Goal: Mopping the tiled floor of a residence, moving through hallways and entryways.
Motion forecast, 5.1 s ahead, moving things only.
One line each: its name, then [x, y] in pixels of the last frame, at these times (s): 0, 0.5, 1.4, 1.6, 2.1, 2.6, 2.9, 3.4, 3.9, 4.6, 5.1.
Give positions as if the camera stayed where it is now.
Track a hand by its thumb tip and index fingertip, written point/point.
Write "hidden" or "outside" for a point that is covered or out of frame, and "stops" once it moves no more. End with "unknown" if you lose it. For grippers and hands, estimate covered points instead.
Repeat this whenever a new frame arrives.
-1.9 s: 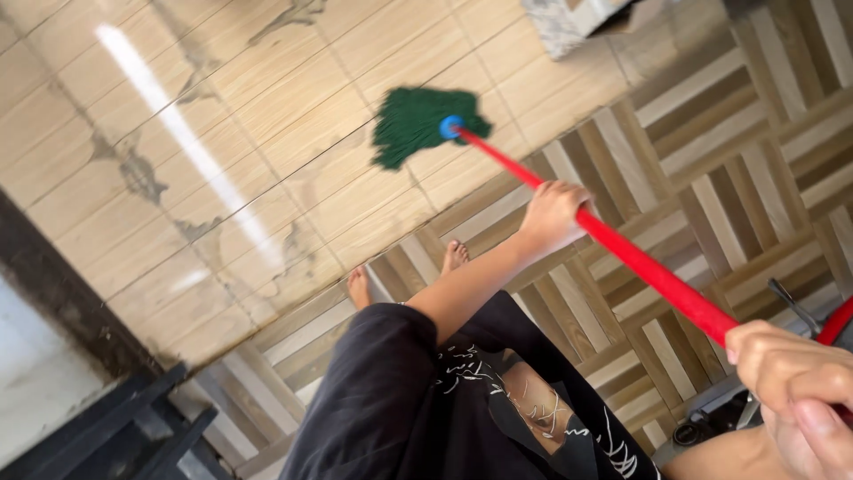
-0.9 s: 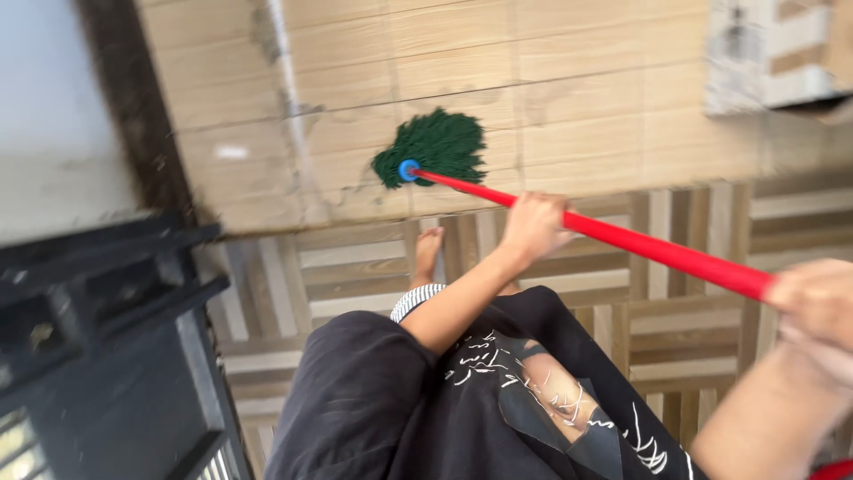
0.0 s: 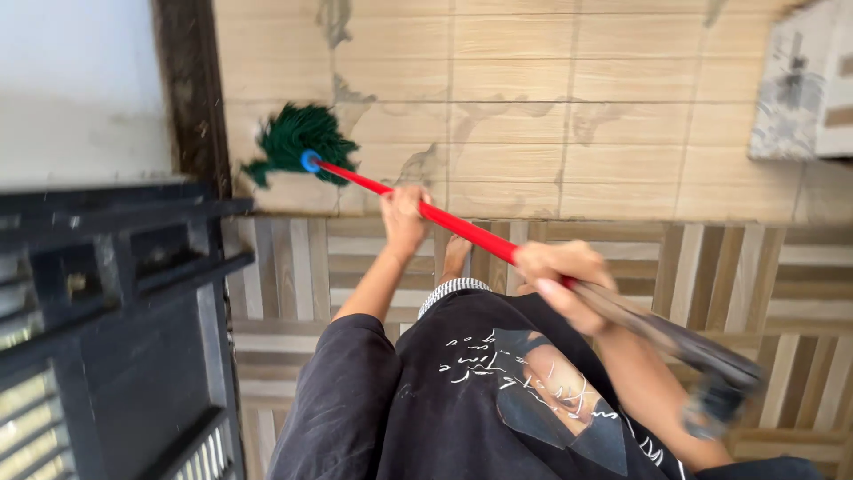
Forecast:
red-handled green string mop: [386, 192] [755, 262] outside outside outside outside outside outside outside outside outside
left hand: [429, 201]/[427, 198] [731, 305]/[734, 300] outside outside outside outside outside outside outside outside outside
right hand: [546, 292]/[563, 293] outside outside outside outside outside outside outside outside outside outside

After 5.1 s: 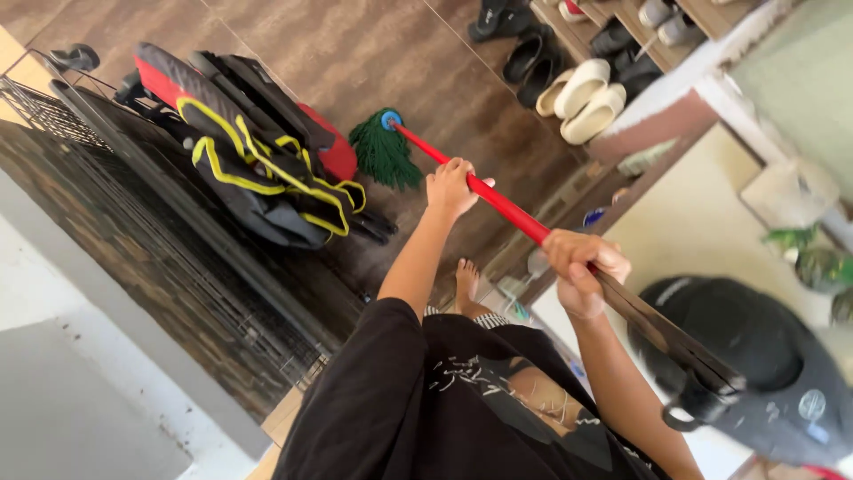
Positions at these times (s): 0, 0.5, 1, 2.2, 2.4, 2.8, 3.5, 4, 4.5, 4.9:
red-handled green string mop: [440, 159] [378, 21] outside outside outside outside outside outside outside outside
left hand: [489, 182]/[471, 177] [436, 54]/[419, 62] outside outside outside outside outside outside outside outside
right hand: [574, 266]/[577, 270] [504, 27]/[514, 43] outside outside outside outside outside outside unknown

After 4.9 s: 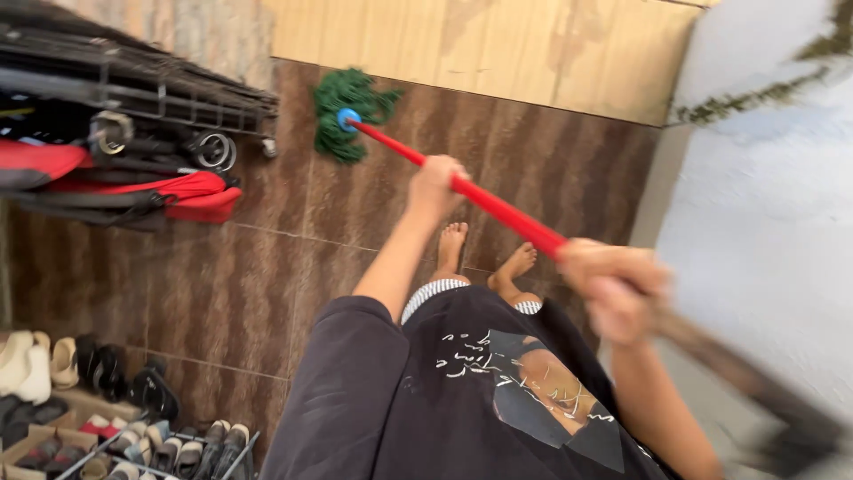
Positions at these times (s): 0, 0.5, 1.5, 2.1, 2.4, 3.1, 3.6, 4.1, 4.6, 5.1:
red-handled green string mop: [418, 159] [443, 180] [721, 314] [375, 276] [338, 277] [698, 413] [687, 396] [425, 341] [293, 338] [577, 446]
left hand: [468, 181]/[460, 182] [480, 195]/[473, 195] [745, 347]/[739, 342] [437, 273]/[430, 269] [390, 256]/[384, 262] [698, 425]/[695, 418] [703, 423]/[701, 419] [478, 340]/[472, 339] [348, 309]/[341, 312] [600, 458]/[599, 458]
right hand: [609, 290]/[601, 289] [629, 320]/[625, 322] outside [548, 438]/[553, 439] [461, 425]/[475, 433] outside outside outside [393, 478]/[403, 478] outside

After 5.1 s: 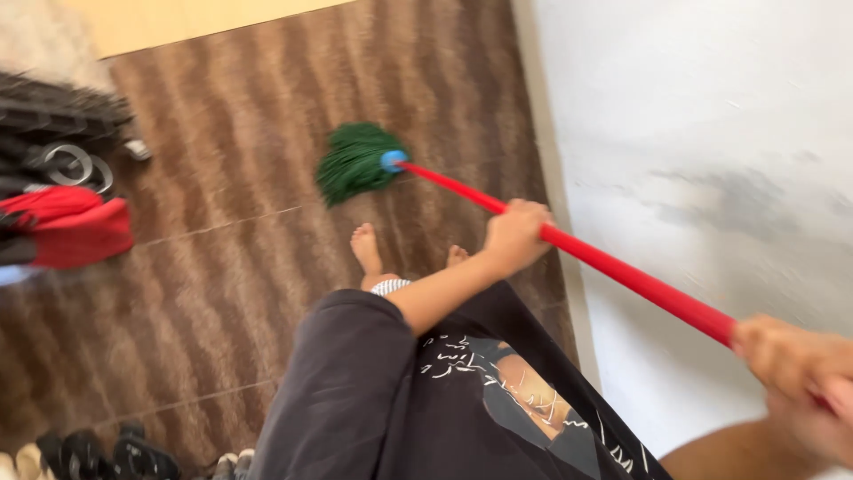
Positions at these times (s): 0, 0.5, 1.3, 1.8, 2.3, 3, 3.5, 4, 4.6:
red-handled green string mop: [497, 207] [619, 211] [198, 363] [6, 426] outside outside outside outside [246, 450]
left hand: [545, 233]/[543, 231] [653, 241]/[650, 237] [279, 305]/[268, 304] [116, 347]/[88, 353] outside outside outside outside [336, 442]/[338, 441]
right hand: [802, 378]/[801, 391] outside [324, 379]/[335, 382] [25, 465]/[43, 457] outside outside outside outside outside

